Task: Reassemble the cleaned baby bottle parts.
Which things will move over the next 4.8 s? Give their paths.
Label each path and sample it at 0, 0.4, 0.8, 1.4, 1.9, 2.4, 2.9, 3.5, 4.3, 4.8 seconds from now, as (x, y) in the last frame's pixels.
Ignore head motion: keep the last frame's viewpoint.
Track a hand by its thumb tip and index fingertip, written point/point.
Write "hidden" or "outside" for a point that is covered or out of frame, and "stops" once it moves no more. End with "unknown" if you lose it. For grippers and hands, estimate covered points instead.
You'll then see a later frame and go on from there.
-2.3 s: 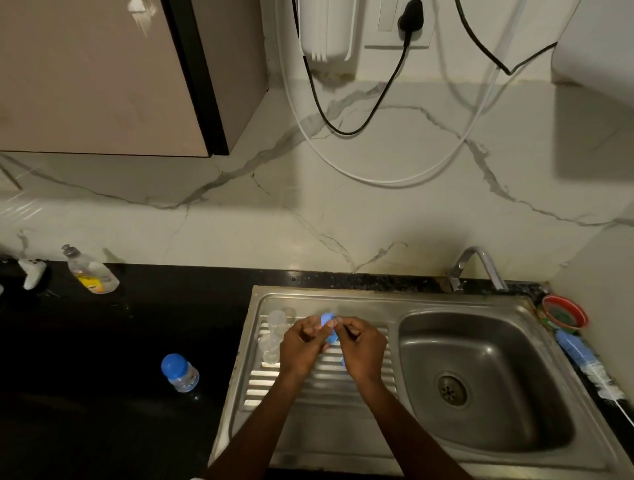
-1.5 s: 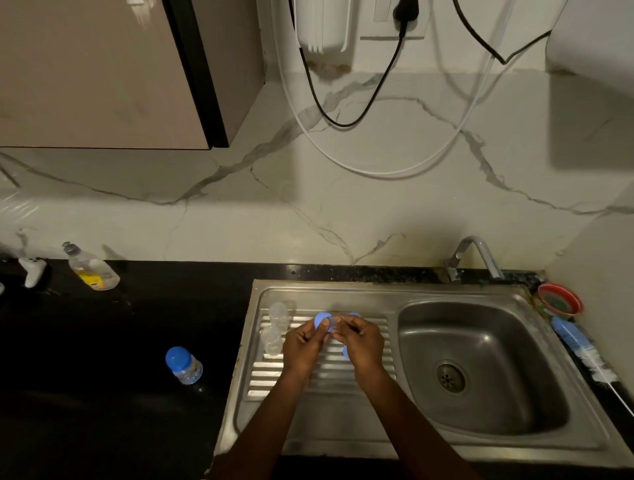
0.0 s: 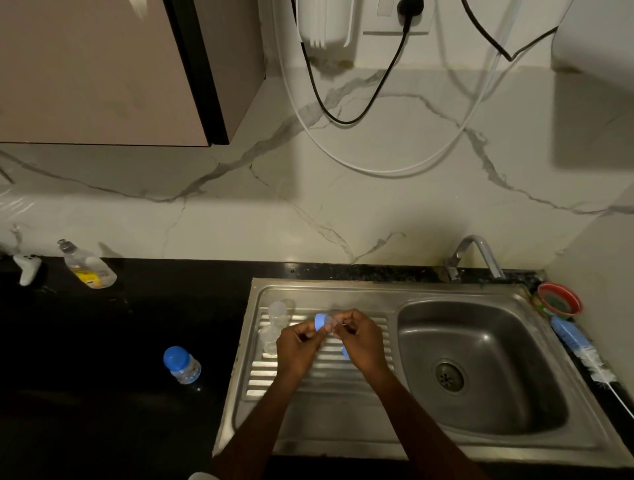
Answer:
clear baby bottle body: (268, 338) (268, 338) (270, 329) (293, 334) (303, 320) (305, 326) (304, 289) (289, 290) (298, 333) (306, 342)
periwinkle screw ring: (321, 322) (325, 318) (342, 331) (353, 329) (375, 327) (369, 327) (361, 272) (345, 297) (347, 335) (333, 335)
clear silicone nipple: (331, 323) (337, 322) (348, 326) (362, 332) hidden hidden hidden hidden (360, 339) (347, 334)
left hand: (328, 326)/(323, 343) (325, 318)/(327, 326) (280, 331)/(271, 317) (300, 332)/(284, 311) (304, 328)/(303, 307) (315, 331)/(314, 310) (307, 288)/(296, 275) (296, 290)/(286, 277) (294, 333)/(289, 320) (314, 340)/(312, 336)
right hand: (332, 321)/(335, 321) (326, 327)/(328, 312) (345, 334)/(342, 322) (353, 334)/(353, 323) (374, 333)/(376, 322) (365, 333)/(364, 319) (359, 277)/(352, 275) (343, 287)/(341, 287) (342, 347)/(345, 329) (331, 346)/(329, 323)

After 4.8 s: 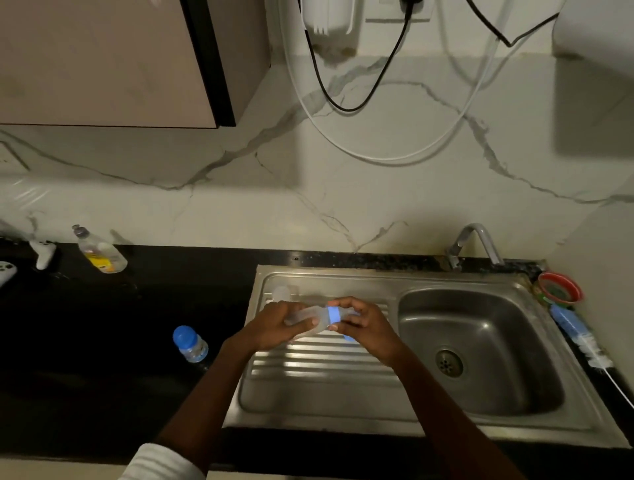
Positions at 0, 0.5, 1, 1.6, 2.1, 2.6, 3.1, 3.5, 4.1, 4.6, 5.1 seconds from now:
clear baby bottle body: (308, 319) (313, 314) (305, 315) (301, 321) (292, 332) (288, 238) (290, 231) (295, 290) (288, 327) (307, 324) (297, 324)
periwinkle screw ring: (334, 315) (337, 316) (330, 315) (322, 321) (307, 329) (301, 214) (310, 213) (312, 295) (302, 323) (324, 320) (313, 316)
clear silicone nipple: (348, 314) hidden hidden hidden hidden (308, 205) (321, 202) (319, 255) (316, 318) hidden hidden
periwinkle bottle cap: (349, 337) (349, 337) (349, 337) (349, 337) (347, 331) (410, 207) (419, 186) (372, 307) (360, 313) (344, 317) (328, 304)
left hand: (316, 318)/(314, 315) (326, 325)/(325, 306) (318, 326)/(316, 301) (311, 333)/(307, 305) (301, 335)/(299, 319) (295, 228)/(300, 221) (294, 216)/(302, 215) (309, 302)/(301, 280) (298, 334)/(295, 316) (321, 333)/(322, 307) (315, 328)/(310, 307)
right hand: (332, 325)/(330, 303) (339, 304)/(336, 310) (331, 294)/(331, 322) (322, 302)/(324, 318) (348, 334)/(346, 320) (406, 217)/(388, 208) (425, 195)/(408, 185) (370, 306)/(368, 296) (363, 316)/(362, 304) (347, 317)/(344, 306) (325, 307)/(324, 293)

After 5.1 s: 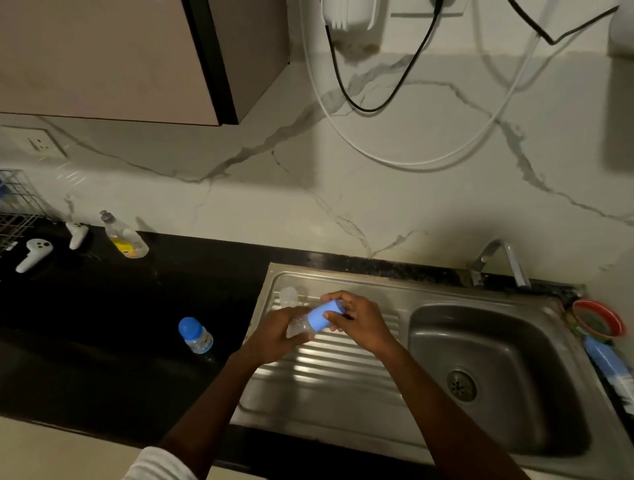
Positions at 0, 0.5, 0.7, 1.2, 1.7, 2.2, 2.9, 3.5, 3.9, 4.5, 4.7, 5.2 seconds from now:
clear baby bottle body: (299, 327) (241, 300) (221, 299) (218, 309) stops
periwinkle screw ring: (315, 321) (234, 285) (212, 286) (212, 295) stops
periwinkle bottle cap: (330, 311) (230, 275) (206, 276) (206, 286) stops
clear baby bottle body: (288, 297) (288, 297) (288, 297) (288, 297) (288, 297) (288, 297) (288, 297) (288, 297) (288, 297) (288, 297) (288, 297) (292, 313)
bright blue screw ring: (339, 314) (339, 314) (339, 314) (339, 314) (339, 314) (335, 315) (337, 307) (359, 334) (348, 355) (336, 325) (337, 323) (345, 323)
clear silicone nipple: (312, 314) (312, 314) (312, 314) (312, 314) (312, 314) hidden hidden (313, 304) (297, 329) (320, 323) (322, 321) (332, 319)
left hand: (314, 334)/(312, 311) (241, 289)/(233, 280) (215, 289)/(205, 276) (211, 298)/(204, 287) (261, 265)/(254, 247) (313, 308)/(312, 301) (317, 302)/(315, 296) (319, 301)/(315, 295) (302, 327)/(297, 330) (319, 315)/(315, 323) (312, 332)/(312, 320) (297, 321)/(292, 300)
right hand: (325, 314)/(326, 299) (230, 284)/(238, 257) (239, 280)/(245, 265) (285, 319)/(287, 314) (334, 316)/(337, 303) (343, 310)/(339, 301) (341, 308)/(340, 301) (359, 338)/(361, 322) (348, 360)/(348, 340) (320, 320)/(328, 320) (327, 320)/(332, 317) (334, 308)/(339, 325)

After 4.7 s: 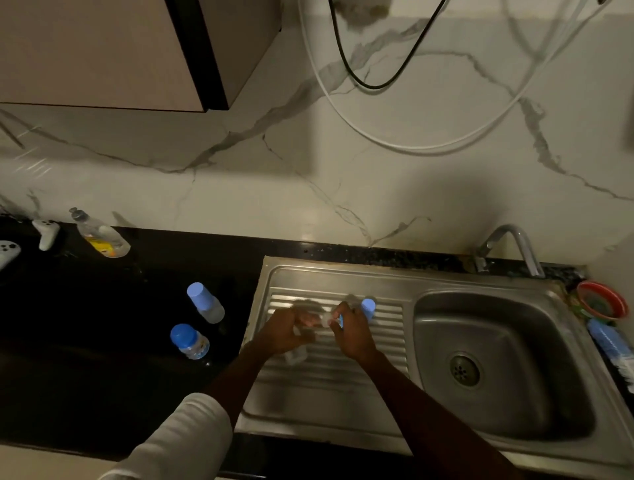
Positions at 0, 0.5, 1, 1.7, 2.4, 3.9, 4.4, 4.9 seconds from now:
clear baby bottle body: (295, 352) (292, 311) (291, 301) (291, 304) (291, 307) stops
bright blue screw ring: (341, 320) (350, 321) (362, 323) (358, 328) (360, 330) (414, 275) (391, 268) (361, 339)
clear silicone nipple: (326, 320) (337, 318) (348, 320) (343, 325) (345, 327) (351, 292) (352, 290) (351, 340)
left hand: (317, 335)/(316, 321) (300, 323)/(293, 299) (300, 310)/(290, 292) (299, 315)/(291, 293) (302, 320)/(291, 297) (346, 296)/(353, 296) (351, 295)/(349, 290) (353, 347)/(349, 344)
right hand: (332, 320)/(337, 317) (342, 312)/(345, 325) (351, 320)/(359, 320) (346, 320)/(352, 321) (348, 321)/(352, 329) (410, 288)/(405, 267) (392, 279)/(389, 261) (359, 349)/(364, 331)

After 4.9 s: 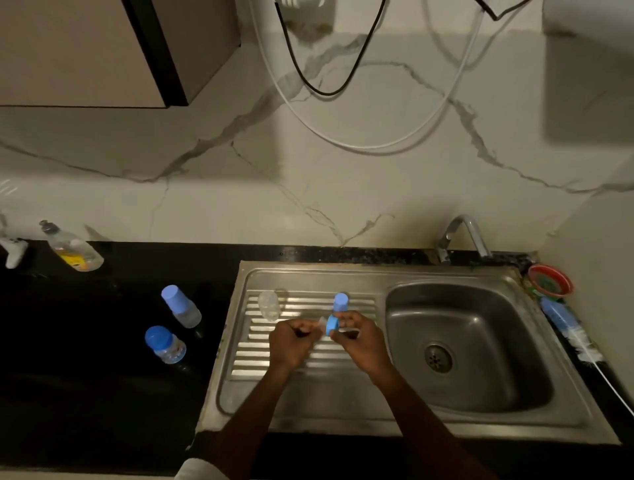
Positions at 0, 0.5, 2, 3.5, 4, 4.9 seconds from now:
clear baby bottle body: (268, 305) (268, 305) (268, 305) (269, 233) (294, 254) (312, 320)
bright blue screw ring: (332, 325) (328, 323) (321, 313) (360, 222) (350, 232) (337, 319)
clear silicone nipple: (321, 325) (333, 327) (328, 318) (361, 225) (357, 260) (350, 319)
left hand: (324, 332)/(320, 330) (335, 325)/(330, 339) (328, 316)/(323, 328) (260, 232)/(277, 240) (292, 260)/(289, 251) (328, 329)/(323, 310)
right hand: (330, 334)/(333, 317) (327, 335)/(334, 319) (333, 319)/(332, 318) (357, 241)/(358, 221) (347, 242)/(348, 227) (336, 328)/(336, 309)

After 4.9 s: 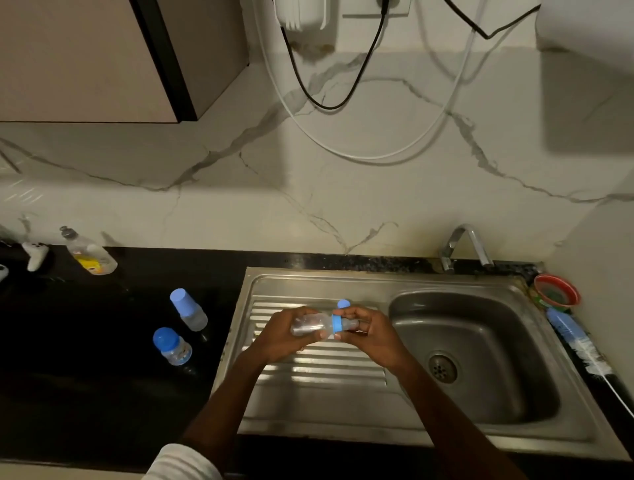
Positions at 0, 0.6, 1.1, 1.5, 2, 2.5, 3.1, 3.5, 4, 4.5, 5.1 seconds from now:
clear baby bottle body: (312, 324) (308, 323) (294, 311) (286, 310) (283, 289) (291, 299) (287, 302) (273, 207) (297, 241) (295, 322) (298, 318)
bright blue screw ring: (337, 324) (333, 325) (318, 314) (304, 315) (299, 295) (299, 268) (299, 225) (299, 187) (325, 240) (318, 323) (323, 318)
clear silicone nipple: (350, 324) (335, 320) (323, 318) (315, 316) hidden hidden hidden (315, 176) (342, 242) (332, 323) hidden
periwinkle bottle cap: (344, 305) (344, 305) (344, 305) (340, 307) (348, 298) (387, 335) (397, 339) (459, 177) (386, 217) (374, 315) (340, 317)
left hand: (328, 333)/(324, 315) (323, 336)/(317, 310) (311, 322)/(307, 299) (297, 325)/(294, 299) (298, 301)/(288, 279) (287, 307)/(296, 290) (289, 311)/(295, 290) (283, 201)/(282, 197) (314, 246)/(296, 230) (312, 330)/(292, 316) (312, 326)/(304, 312)
right hand: (336, 333)/(337, 314) (338, 305)/(336, 332) (317, 308)/(320, 316) (337, 286)/(343, 296) (349, 295)/(348, 288) (387, 322)/(385, 319) (384, 318)/(383, 314) (461, 192)/(449, 174) (393, 227)/(392, 212) (381, 318)/(380, 310) (347, 318)/(344, 306)

